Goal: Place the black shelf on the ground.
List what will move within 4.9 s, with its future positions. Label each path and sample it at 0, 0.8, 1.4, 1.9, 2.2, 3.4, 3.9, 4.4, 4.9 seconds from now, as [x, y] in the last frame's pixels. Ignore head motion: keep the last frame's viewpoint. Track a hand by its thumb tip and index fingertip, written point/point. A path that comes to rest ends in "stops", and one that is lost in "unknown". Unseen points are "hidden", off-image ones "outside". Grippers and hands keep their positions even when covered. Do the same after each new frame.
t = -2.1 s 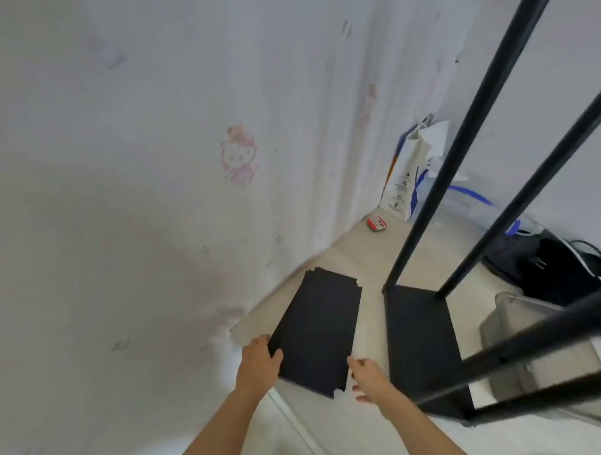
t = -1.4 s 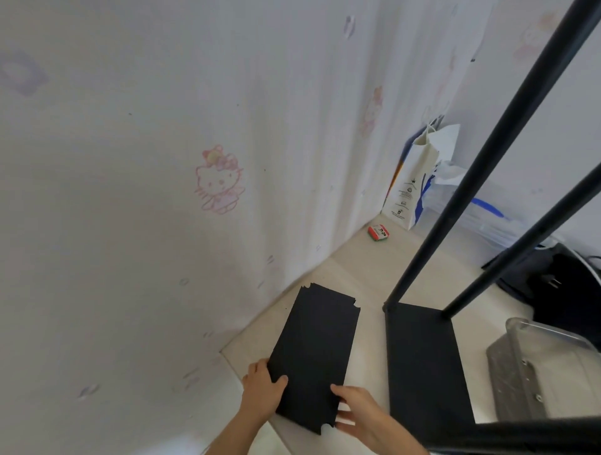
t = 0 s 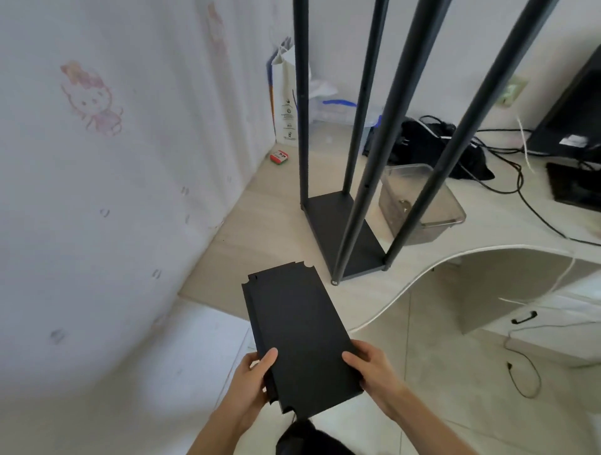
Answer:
stack of black shelf panels: [300, 336] outside outside outside outside outside outside stops
left hand: [274, 353]/[272, 357] outside outside outside outside outside outside outside outside/[476, 454]
right hand: [343, 358]/[338, 348] outside outside outside outside outside outside outside outside/[530, 439]

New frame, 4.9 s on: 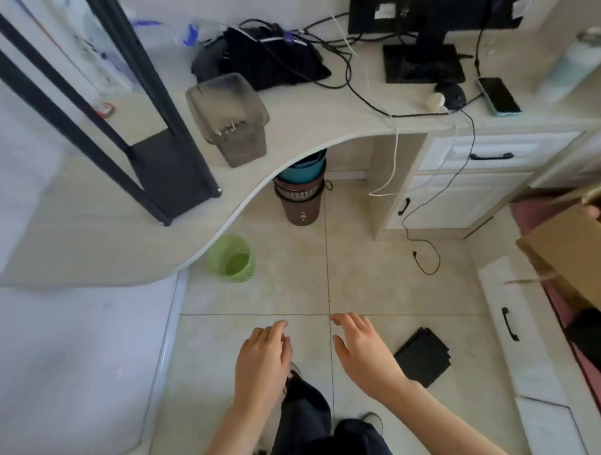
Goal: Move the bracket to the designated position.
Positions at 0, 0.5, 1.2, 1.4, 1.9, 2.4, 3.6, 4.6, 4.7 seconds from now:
black four-pole rack frame: [131, 131] [131, 131] [83, 29] [82, 25] [78, 25] [46, 46] [378, 226] outside outside
left hand: [284, 355]/[285, 335] [186, 272]/[177, 251] [97, 102]/[39, 64] [89, 87]/[31, 55] [73, 76]/[41, 54] outside [319, 144]/[303, 109] outside outside
right hand: [335, 329]/[331, 308] [247, 247]/[246, 228] [158, 70]/[162, 12] [156, 66]/[157, 12] [148, 54]/[143, 8] [102, 33]/outside [512, 169]/outside outside outside

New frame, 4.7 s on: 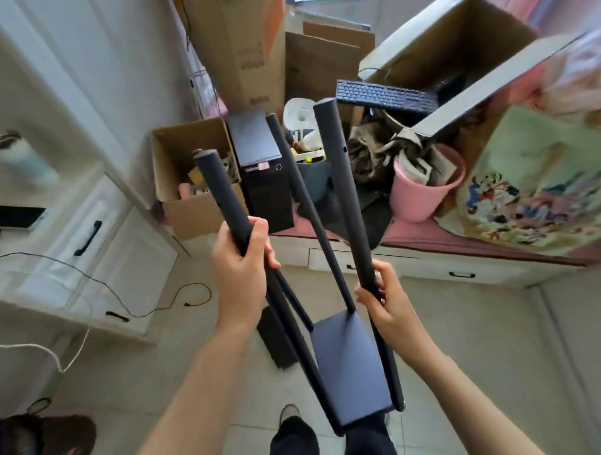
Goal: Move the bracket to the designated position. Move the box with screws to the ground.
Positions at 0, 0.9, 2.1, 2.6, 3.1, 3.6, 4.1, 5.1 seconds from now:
black four-pole rack frame: [319, 300] [411, 301] [377, 301] [378, 311] [369, 309] stops
left hand: [261, 221]/[261, 226] [423, 269]/[424, 271] [379, 324]/[374, 318] [375, 350]/[373, 339] [371, 344]/[373, 329] [301, 383]/[296, 363] outside outside
right hand: [357, 290]/[357, 267] [475, 261]/[478, 250] [418, 318]/[416, 310] [424, 343]/[417, 336] [418, 320]/[408, 312] [344, 358]/[334, 352] outside outside

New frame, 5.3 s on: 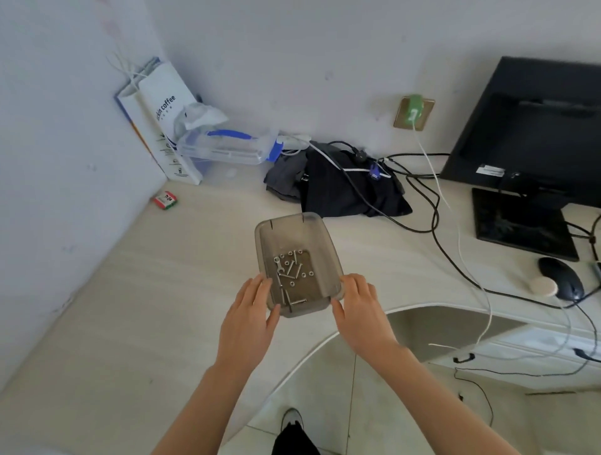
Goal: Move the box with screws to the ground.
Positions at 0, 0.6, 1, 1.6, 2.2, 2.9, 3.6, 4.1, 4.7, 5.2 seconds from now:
translucent plastic box of screws: [298, 265] [298, 267] [290, 276] [292, 275] [318, 283] outside outside hidden hidden hidden
left hand: [275, 306]/[267, 279] [273, 279]/[257, 262] [299, 305]/[252, 291] [253, 265]/[247, 262] [274, 259]/[277, 265] [440, 442]/outside outside unknown
right hand: [334, 297]/[340, 279] [340, 282]/[342, 278] [345, 256]/[347, 253] [331, 268]/[339, 272] [362, 295]/[372, 295] outside unknown

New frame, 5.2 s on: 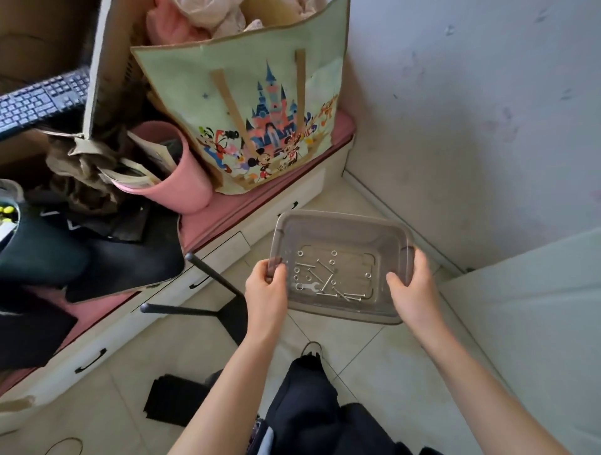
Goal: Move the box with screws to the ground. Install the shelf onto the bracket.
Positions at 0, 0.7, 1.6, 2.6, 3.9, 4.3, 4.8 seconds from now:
translucent plastic box of screws: [340, 267] [343, 268] [309, 313] [307, 316] [301, 291] stops
left hand: [281, 262]/[288, 260] [306, 287]/[307, 291] [299, 334]/[301, 334] [291, 330]/[289, 332] [286, 299]/[291, 299] [287, 302]/[286, 297] [281, 337]/[281, 333]
right hand: [391, 273]/[403, 248] [379, 254]/[378, 243] [315, 290]/[317, 291] [320, 296]/[324, 285] [312, 291]/[313, 276] [311, 290]/[316, 277] [294, 310]/[290, 299]

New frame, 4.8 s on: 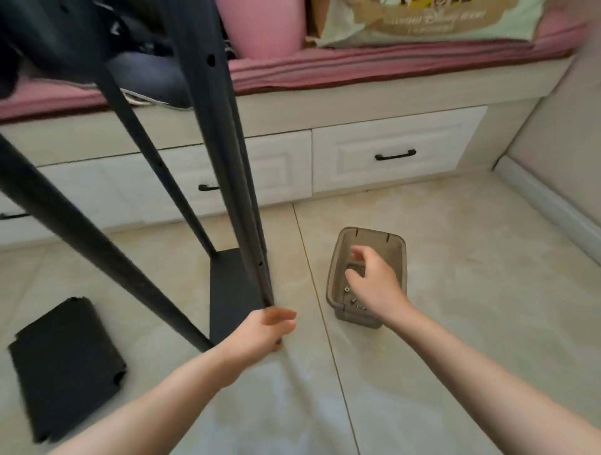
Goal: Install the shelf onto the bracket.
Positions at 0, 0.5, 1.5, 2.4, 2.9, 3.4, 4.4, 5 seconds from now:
black four-pole rack frame: [193, 216] [193, 216] [188, 256] [169, 280] [164, 270] [149, 272] [139, 262] [137, 270]
left hand: [292, 319]/[296, 313] [169, 331]/[165, 315] [99, 298]/[99, 246] [210, 365]/[210, 337] [174, 308]/[178, 287] outside outside outside
right hand: [349, 270]/[350, 247] [266, 267]/[273, 228] [227, 248]/[251, 250] [240, 231]/[263, 189] [274, 259]/[266, 209] [183, 317]/[191, 256] [234, 219]/[226, 183] [190, 339]/[201, 323]

